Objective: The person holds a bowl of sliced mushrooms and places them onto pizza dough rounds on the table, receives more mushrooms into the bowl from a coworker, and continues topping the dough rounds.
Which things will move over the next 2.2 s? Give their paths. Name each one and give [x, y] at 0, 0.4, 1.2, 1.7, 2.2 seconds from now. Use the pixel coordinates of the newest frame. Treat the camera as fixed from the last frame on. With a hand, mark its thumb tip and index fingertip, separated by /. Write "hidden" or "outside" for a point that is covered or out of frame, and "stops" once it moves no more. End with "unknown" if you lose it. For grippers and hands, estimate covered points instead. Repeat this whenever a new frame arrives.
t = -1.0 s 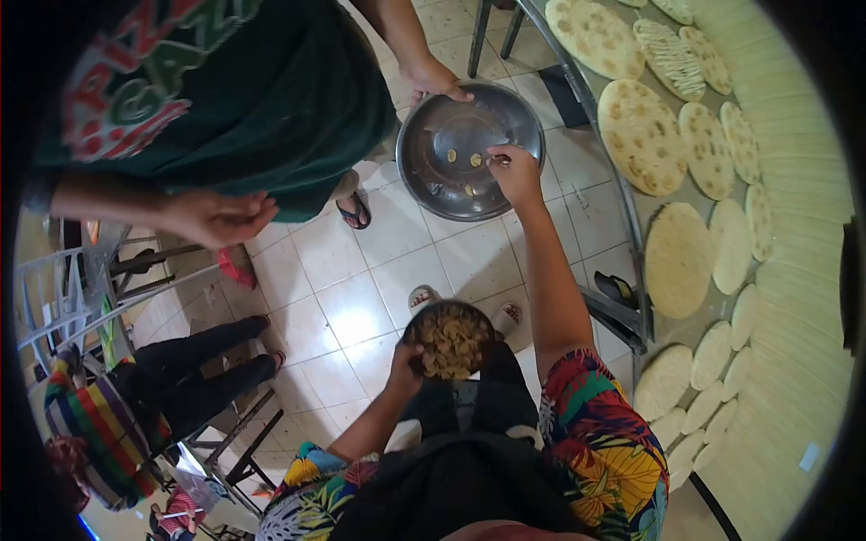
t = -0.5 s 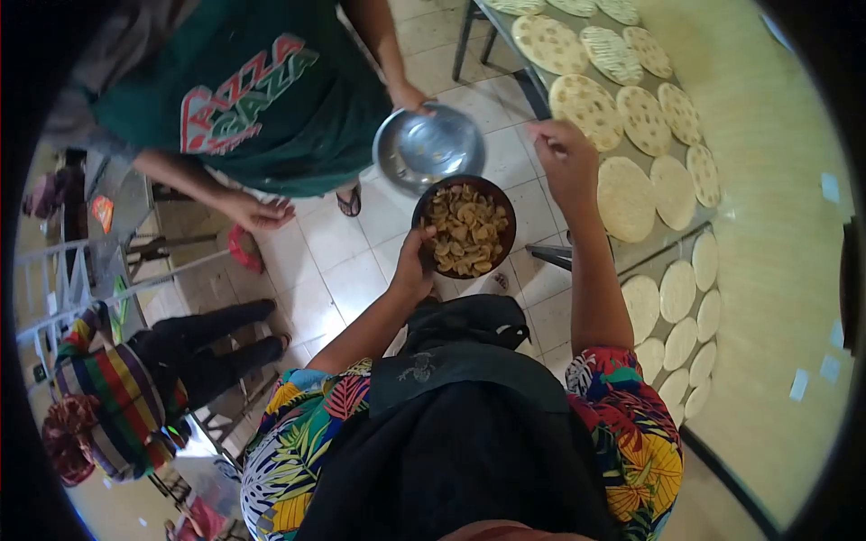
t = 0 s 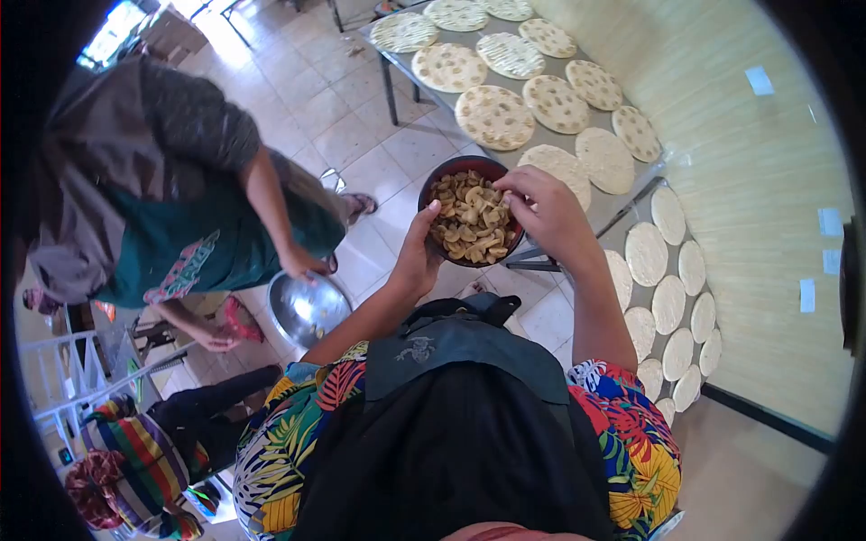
dark bowl of sliced mushrooms: [471, 212] [567, 206] [606, 164] [567, 141] [571, 154]
left hand: [433, 203]/[455, 197] [547, 189]/[552, 193] [591, 143]/[586, 159] [547, 124]/[548, 132] [556, 137]/[551, 148]
right hand: [514, 197]/[506, 187] [589, 202]/[583, 187] [654, 156]/[646, 151] [661, 141]/[658, 139] [653, 133]/[652, 134]

